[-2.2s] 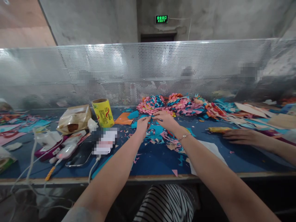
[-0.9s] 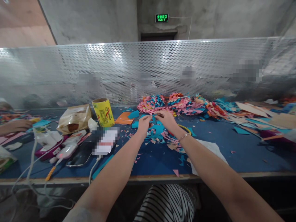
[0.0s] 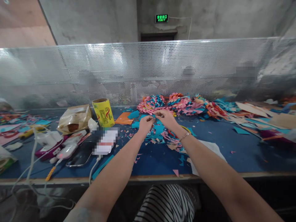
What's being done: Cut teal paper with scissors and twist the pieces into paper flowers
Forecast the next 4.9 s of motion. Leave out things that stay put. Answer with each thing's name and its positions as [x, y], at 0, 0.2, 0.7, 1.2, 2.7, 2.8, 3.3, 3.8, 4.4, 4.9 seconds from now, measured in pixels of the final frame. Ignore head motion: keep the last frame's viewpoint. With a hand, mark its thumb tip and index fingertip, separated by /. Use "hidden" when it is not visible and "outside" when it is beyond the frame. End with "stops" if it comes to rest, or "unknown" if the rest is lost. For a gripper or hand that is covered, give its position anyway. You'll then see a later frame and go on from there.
left hand: [155, 118]/[155, 121] [155, 118]/[155, 121] [154, 116]/[152, 117] [154, 116]/[151, 117] [155, 117]/[153, 119] [156, 117]/[153, 119] [156, 119]/[155, 120] [156, 119]/[155, 120] [157, 118]/[156, 120] [158, 118]/[156, 123]
right hand: [156, 116]/[153, 114] [157, 115]/[153, 114] [156, 117]/[154, 117] [155, 117]/[154, 117] [156, 115]/[156, 117] [156, 115]/[156, 116] [156, 115]/[157, 117] [154, 116]/[155, 119] [155, 114]/[157, 119] [155, 114]/[158, 118]

